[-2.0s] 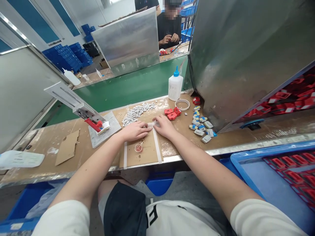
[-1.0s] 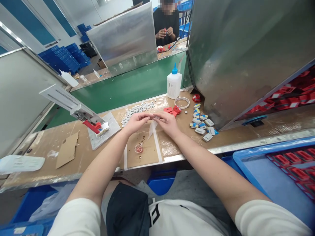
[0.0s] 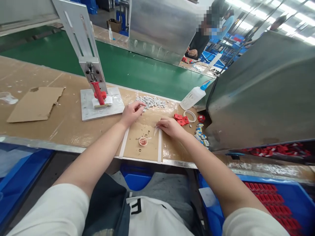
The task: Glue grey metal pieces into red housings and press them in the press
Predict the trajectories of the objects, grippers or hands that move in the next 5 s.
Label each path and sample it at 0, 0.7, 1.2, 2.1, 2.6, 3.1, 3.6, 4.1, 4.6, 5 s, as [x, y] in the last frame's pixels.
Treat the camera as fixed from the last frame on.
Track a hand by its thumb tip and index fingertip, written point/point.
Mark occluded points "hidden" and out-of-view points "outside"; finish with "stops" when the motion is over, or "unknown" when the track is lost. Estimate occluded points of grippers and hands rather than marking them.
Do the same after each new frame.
red plastic housing: [181, 122] [181, 122] [181, 122] [181, 122] [181, 122] [181, 122] [181, 122] [180, 121] [150, 119] [145, 114]
left hand: [144, 108]/[146, 107] [143, 107]/[145, 107] [141, 108]/[143, 107] [143, 112]/[145, 105] [33, 151]/[40, 148] outside [141, 118]/[138, 123] [147, 112]/[146, 117] [155, 119]/[155, 110] [152, 119]/[151, 111]
right hand: [158, 126]/[155, 127] [158, 126]/[155, 125] [161, 127]/[157, 126] [183, 118]/[181, 122] [161, 153]/[159, 144] [176, 140]/[174, 136] [168, 140]/[166, 135] [179, 126]/[182, 122] [148, 125]/[151, 119] [147, 140]/[154, 143]

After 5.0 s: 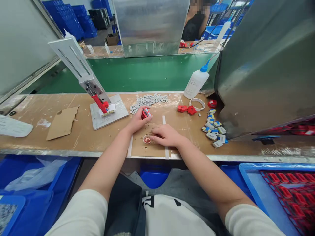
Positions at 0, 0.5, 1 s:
red plastic housing: [145, 113] [146, 115] [150, 118]
thin glue applicator stick: [150, 137] [150, 135] [160, 119]
left hand: [152, 117]/[150, 109] [154, 119]/[150, 110] [156, 125]/[153, 116]
right hand: [150, 138]/[158, 140] [150, 135]/[159, 138] [165, 116]/[171, 125]

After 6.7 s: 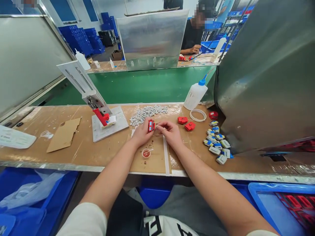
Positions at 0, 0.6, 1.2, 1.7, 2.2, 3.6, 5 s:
right hand: [156, 126]/[158, 126] [156, 126]/[156, 128] [157, 129]/[153, 127] [158, 129]/[155, 126] [155, 131]/[157, 136] [154, 131]/[154, 135] [149, 132]/[150, 131]

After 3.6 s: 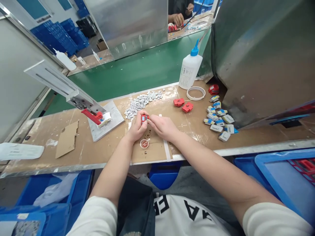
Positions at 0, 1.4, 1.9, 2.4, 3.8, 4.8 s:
red plastic housing: [145, 119] [140, 116] [145, 112] [144, 110] [146, 120] [143, 111]
right hand: [148, 122]/[150, 125] [143, 123]/[145, 122] [144, 116]/[150, 118] [146, 115]/[146, 116] [149, 123]/[150, 127] [148, 117]/[148, 117]

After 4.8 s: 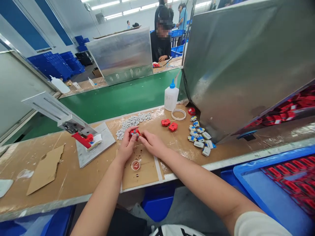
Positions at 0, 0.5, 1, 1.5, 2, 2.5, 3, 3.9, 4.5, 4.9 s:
red plastic housing: [135, 132] [136, 132] [138, 137] [136, 142] [137, 142] [138, 139] [140, 141] [137, 141] [137, 139] [139, 134]
left hand: [136, 134]/[137, 129] [138, 137]/[135, 129] [135, 136]/[140, 131] [136, 132]/[139, 140] [135, 135]/[139, 139] [139, 143]/[142, 136] [141, 145]/[143, 139] [137, 144]/[140, 138] [138, 143]/[139, 135] [139, 139]/[138, 131]
right hand: [139, 137]/[140, 138] [139, 135]/[135, 128] [140, 141]/[142, 145] [138, 145]/[141, 149] [138, 144]/[141, 148] [141, 143]/[144, 145] [143, 144]/[147, 148] [141, 144]/[142, 147] [140, 142]/[141, 144] [141, 138]/[138, 129]

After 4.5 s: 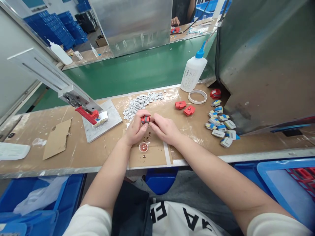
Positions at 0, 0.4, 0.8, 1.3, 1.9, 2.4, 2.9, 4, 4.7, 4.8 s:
red plastic housing: [146, 119] [149, 114] [149, 115] [150, 117] [150, 118] [151, 119] [151, 121] [149, 126] stops
left hand: [147, 124]/[149, 115] [148, 119]/[149, 110] [148, 118]/[153, 110] [149, 119]/[153, 111] [150, 121]/[155, 114] [151, 122]/[156, 115] [151, 123]/[154, 116] [152, 129]/[153, 122] [151, 128]/[150, 121] [151, 130]/[149, 123]
right hand: [150, 123]/[150, 125] [151, 118]/[148, 108] [150, 116]/[147, 109] [152, 115]/[147, 113] [151, 119]/[148, 111] [153, 121]/[149, 112] [153, 124]/[148, 112] [152, 133]/[146, 112] stops

